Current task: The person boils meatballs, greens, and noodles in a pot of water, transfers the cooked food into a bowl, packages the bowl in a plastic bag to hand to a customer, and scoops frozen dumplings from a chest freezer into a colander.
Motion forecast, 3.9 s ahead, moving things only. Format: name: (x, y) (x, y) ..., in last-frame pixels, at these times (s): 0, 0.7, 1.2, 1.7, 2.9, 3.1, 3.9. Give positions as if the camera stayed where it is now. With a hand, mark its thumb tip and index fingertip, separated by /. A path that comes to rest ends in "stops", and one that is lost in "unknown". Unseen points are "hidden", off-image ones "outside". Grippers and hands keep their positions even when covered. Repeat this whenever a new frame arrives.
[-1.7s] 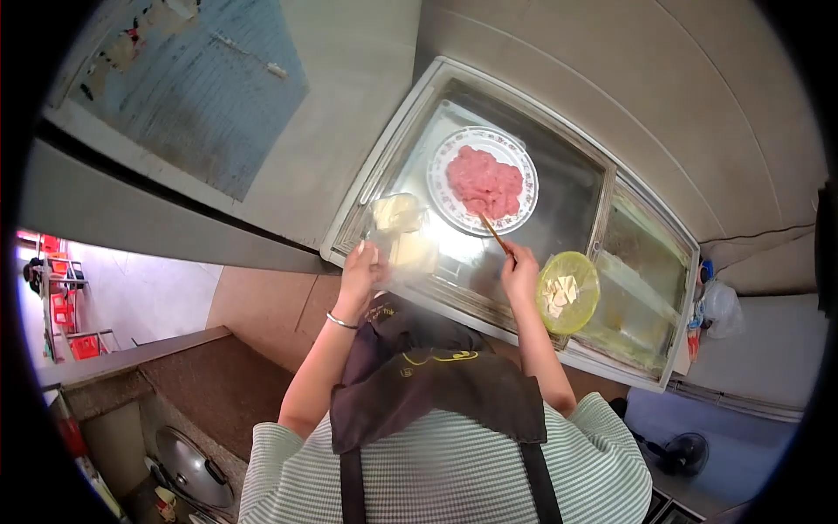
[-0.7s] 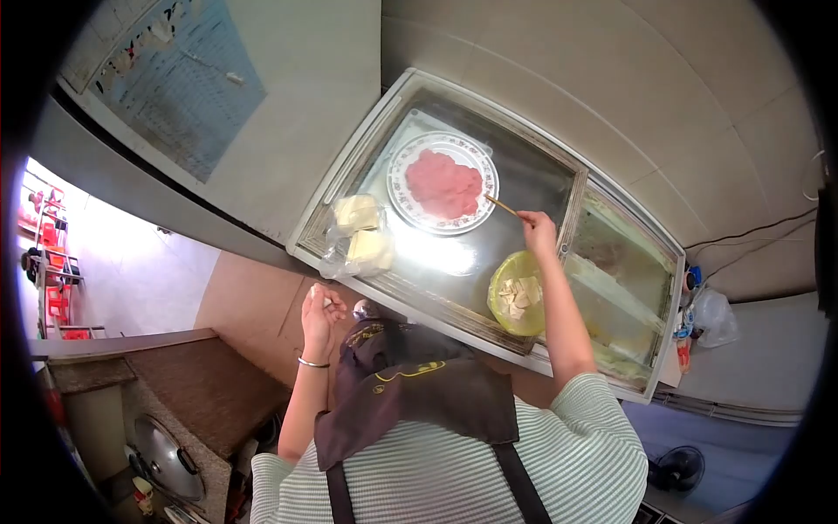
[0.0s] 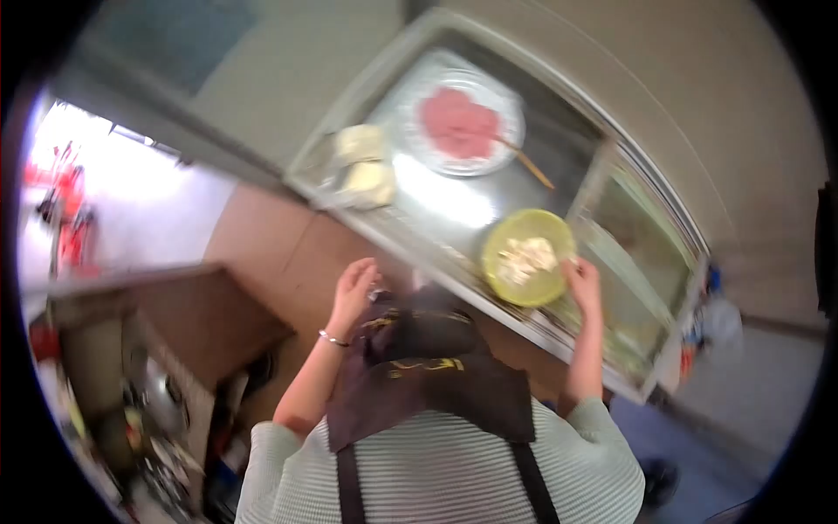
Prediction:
yellow plastic colander with wontons: (528, 257) (243, 430) (153, 407) (71, 419) (65, 403) stops
left hand: (374, 269)/(376, 260) (281, 495)/(281, 490) (227, 492)/(228, 489) (192, 484)/(193, 482) (178, 486)/(177, 483) (177, 471)/(172, 466) (174, 464)/(172, 465)
right hand: (565, 262)/(563, 261) (244, 421)/(250, 414) (149, 403)/(152, 400) (75, 425)/(74, 420) (170, 456)/(161, 446) (163, 457)/(158, 449) (180, 475)/(176, 467)

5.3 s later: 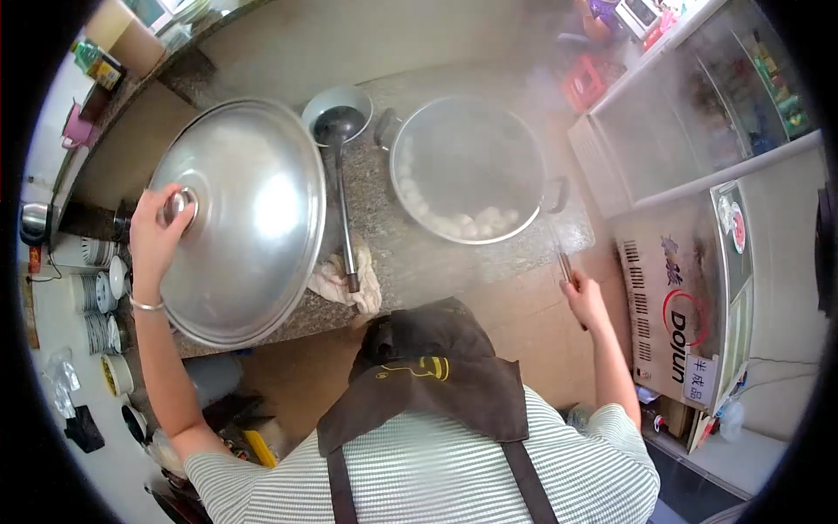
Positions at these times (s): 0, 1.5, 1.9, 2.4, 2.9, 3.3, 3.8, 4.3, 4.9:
wire skimmer with wooden handle: (557, 246) (355, 173) (360, 185) stops
large steel pot lid: (236, 223) (191, 356) (237, 436) (277, 454) (295, 459) (297, 467) (280, 465) (266, 451) (247, 422)
bunch of green lettuce leaves: hidden hidden hidden hidden hidden hidden (391, 319) (426, 285) (503, 178)
left hand: (186, 209)/(177, 191) (159, 380)/(147, 366) (219, 460)/(206, 451) (263, 472)/(254, 467) (285, 478)/(275, 475) (284, 487)/(274, 484) (267, 485)/(257, 481) (248, 471)/(236, 466) (229, 452)/(215, 444)
right hand: (564, 283)/(569, 284) (362, 235)/(377, 213) (376, 329)/(371, 318) (402, 310)/(401, 303) (389, 272)/(390, 265) (346, 264)/(350, 258) (350, 334)/(351, 328) (385, 325)/(384, 313) (516, 166)/(520, 153)

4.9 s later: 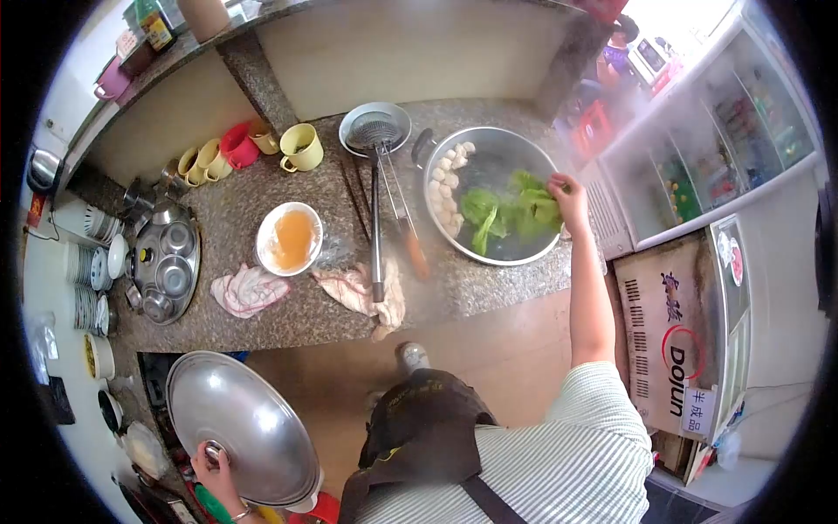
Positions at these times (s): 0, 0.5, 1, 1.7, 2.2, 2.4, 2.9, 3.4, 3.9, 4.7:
wire skimmer with wooden handle: (394, 194) (394, 194) (394, 194) (394, 194) (394, 194) (396, 197) (426, 173) (497, 195) (473, 226) (487, 212)
large steel pot lid: (242, 427) (246, 429) (245, 433) (238, 430) (232, 445) (228, 439) (232, 405) (226, 352) (207, 299) (226, 290)
bunch of green lettuce leaves: (521, 210) (554, 178) (553, 166) (443, 333) (530, 184) stops
left hand: (221, 455)/(205, 445) (221, 452)/(204, 443) (219, 456)/(204, 448) (218, 453)/(205, 445) (212, 468)/(198, 457) (211, 464)/(196, 454) (208, 432)/(192, 419) (194, 372)/(183, 356) (174, 311)/(167, 295) (192, 306)/(182, 287)
right hand: (548, 189)/(551, 178) (577, 170)/(569, 160) (563, 164)/(561, 154) (445, 325)/(434, 323) (358, 370)/(355, 368) (411, 269)/(414, 248) (432, 243)/(448, 216) (507, 209)/(502, 211) (492, 259)/(485, 260) (500, 231)/(493, 233)

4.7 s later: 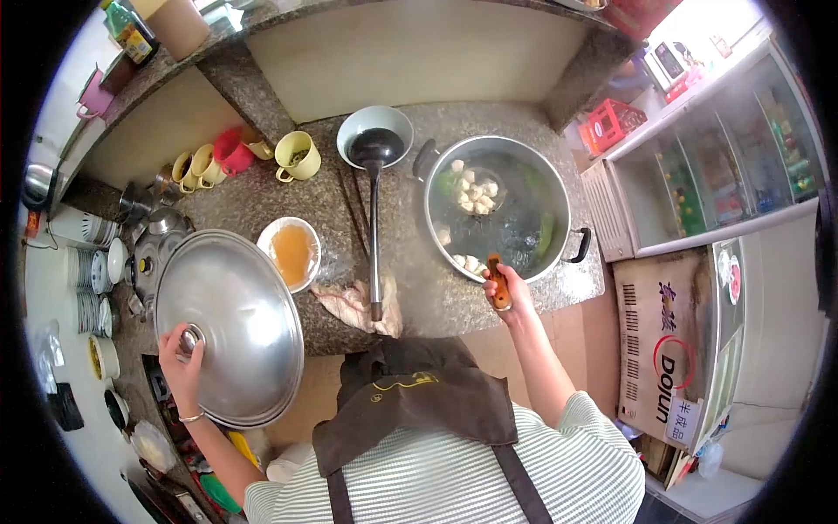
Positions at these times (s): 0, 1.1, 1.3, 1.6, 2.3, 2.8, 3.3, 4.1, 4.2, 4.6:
wire skimmer with wooden handle: (488, 236) (562, 267) (542, 275) (517, 271) (484, 241) (500, 238) (523, 236) (521, 243) (509, 241) (363, 271)
large steel pot lid: (228, 327) (243, 347) (243, 348) (238, 352) (235, 352) (231, 344) (227, 342) (218, 355) (216, 358) (214, 363)
left hand: (197, 346)/(186, 328) (209, 365)/(198, 348) (210, 367)/(199, 351) (208, 371)/(196, 355) (207, 371)/(194, 356) (202, 361)/(189, 345) (200, 355)/(188, 338) (196, 365)/(184, 348) (195, 368)/(184, 352) (195, 374)/(183, 358)
right hand: (500, 265)/(493, 266) (606, 302)/(599, 303) (587, 300)/(585, 309) (568, 292)/(553, 297) (514, 281)/(505, 282) (526, 289)/(514, 284) (539, 304)/(532, 298) (533, 301)/(526, 295) (518, 316)/(514, 307) (406, 343)/(399, 332)

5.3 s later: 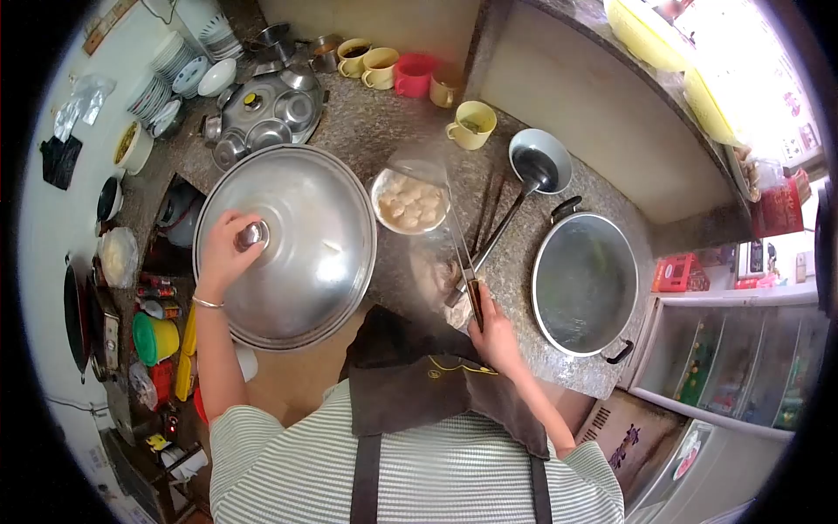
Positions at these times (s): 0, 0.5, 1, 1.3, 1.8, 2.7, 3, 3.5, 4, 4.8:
wire skimmer with wooden handle: (452, 229) (610, 306) (607, 320) (597, 351) (572, 330) (597, 312) (583, 314) (583, 304) (586, 318) (622, 345)
large steel pot lid: (284, 248) (318, 242) (343, 241) (339, 246) (338, 245) (345, 240) (347, 238) (343, 239) (339, 238) (353, 230)
bunch of green lettuce leaves: (624, 329) (624, 329) (624, 329) (580, 310) (581, 293) (582, 268) (584, 265) (574, 269) (590, 268) (650, 284)
left hand: (258, 243)/(257, 221) (278, 237)/(278, 214) (301, 232)/(305, 207) (298, 240)/(301, 217) (296, 238)/(299, 214) (303, 233)/(307, 206) (306, 228)/(310, 201) (303, 233)/(309, 206) (300, 229)/(307, 203) (313, 220)/(319, 194)
right hand: (475, 323)/(486, 285) (573, 355)/(594, 339) (601, 346)/(611, 330) (595, 374)/(598, 366) (579, 356)/(572, 355) (561, 375)/(581, 357) (559, 367)/(569, 352) (564, 333)/(580, 321) (587, 363)/(580, 351) (590, 411)/(590, 397)

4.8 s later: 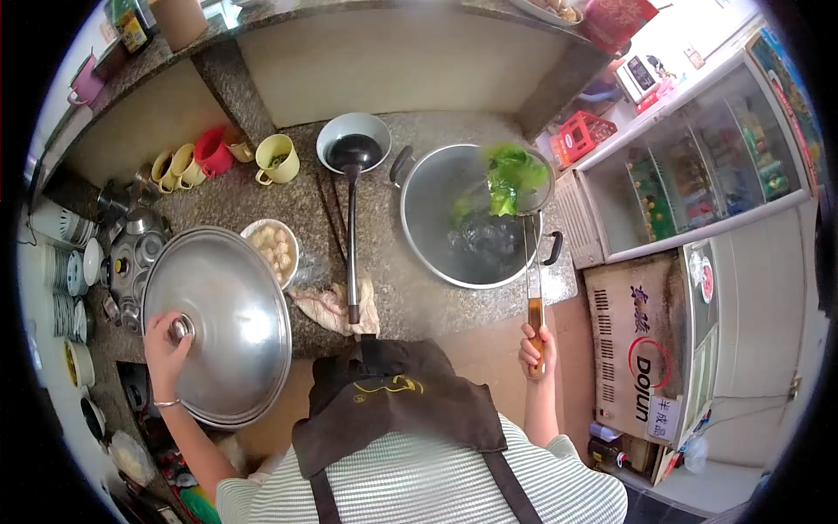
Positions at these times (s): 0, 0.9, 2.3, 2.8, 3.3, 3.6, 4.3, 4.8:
wire skimmer with wooden handle: (530, 249) (491, 236) (503, 256) (502, 257) (489, 239) (484, 239) (296, 283) (424, 198)
large steel pot lid: (216, 326) (213, 333) (221, 323) (217, 330) (211, 338) (207, 347) (195, 378) (199, 376)
bunch of green lettuce leaves: (513, 177) (476, 196) (484, 209) (486, 207) (474, 192) (466, 194) (264, 257) (262, 256)
left hand: (185, 339)/(176, 318) (184, 347)/(173, 324) (190, 336)/(180, 313) (186, 343)/(176, 320) (183, 353)/(173, 333) (181, 361)/(171, 342) (180, 391)/(167, 374) (182, 392)/(170, 376)
right hand: (543, 328)/(534, 316) (487, 282)/(489, 266) (527, 302)/(514, 293) (526, 298)/(518, 297) (512, 292)/(504, 288) (507, 284)/(501, 279) (372, 339)/(349, 300) (444, 300)/(453, 263)

